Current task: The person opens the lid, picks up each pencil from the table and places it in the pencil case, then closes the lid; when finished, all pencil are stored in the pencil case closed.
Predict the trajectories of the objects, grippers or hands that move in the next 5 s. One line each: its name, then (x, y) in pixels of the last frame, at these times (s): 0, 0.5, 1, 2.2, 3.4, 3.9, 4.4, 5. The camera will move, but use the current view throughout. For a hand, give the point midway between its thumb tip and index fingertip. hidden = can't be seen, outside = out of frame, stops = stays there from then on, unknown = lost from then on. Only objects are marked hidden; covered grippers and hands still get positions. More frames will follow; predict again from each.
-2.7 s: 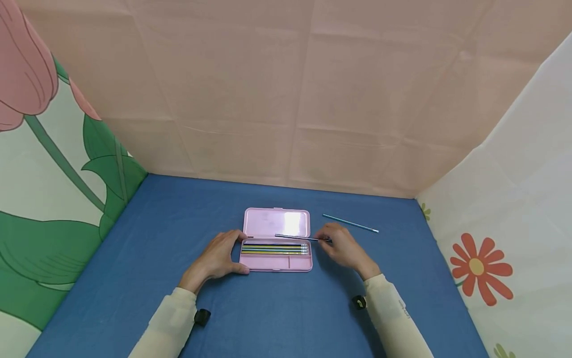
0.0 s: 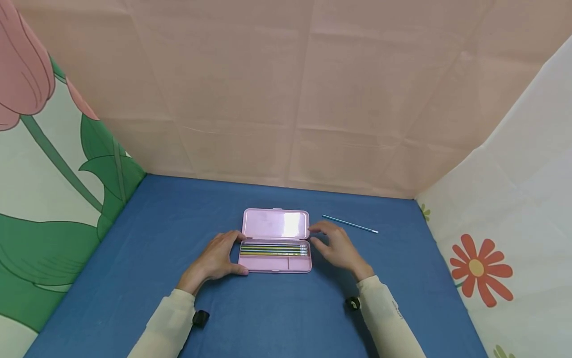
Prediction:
light blue pencil: (349, 224) (349, 224) (349, 224) (346, 227) (340, 225) (317, 234) (285, 241) (274, 243)
right hand: (306, 235) (330, 235) (350, 231) (355, 234) (350, 231) (328, 237) (305, 242) (286, 243)

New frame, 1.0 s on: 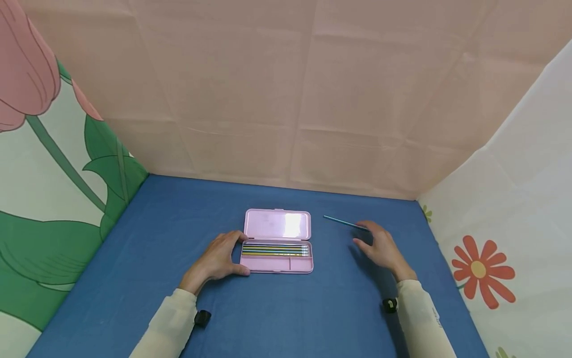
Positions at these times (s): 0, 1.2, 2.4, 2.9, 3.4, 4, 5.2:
light blue pencil: (351, 225) (347, 227) (342, 226) (319, 235) (286, 241) (275, 243) (275, 243)
right hand: (351, 232) (357, 235) (351, 232) (330, 238) (306, 243) (287, 243) (290, 234)

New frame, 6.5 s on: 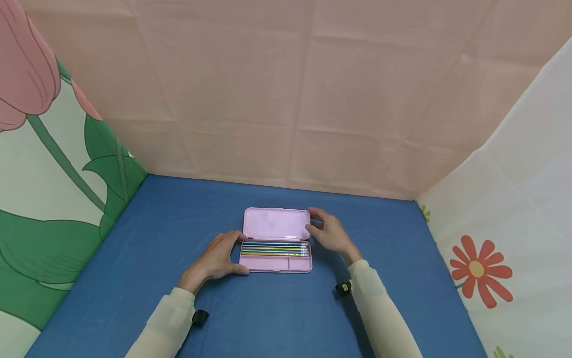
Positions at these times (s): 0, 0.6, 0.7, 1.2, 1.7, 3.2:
pink pencil case: (276, 240) (277, 241) (277, 241) (277, 246) (276, 253) (278, 255)
left hand: (244, 256) (245, 254) (244, 254) (241, 251) (251, 237) (262, 251)
right hand: (303, 217) (304, 218) (303, 219) (304, 226) (300, 245) (289, 254)

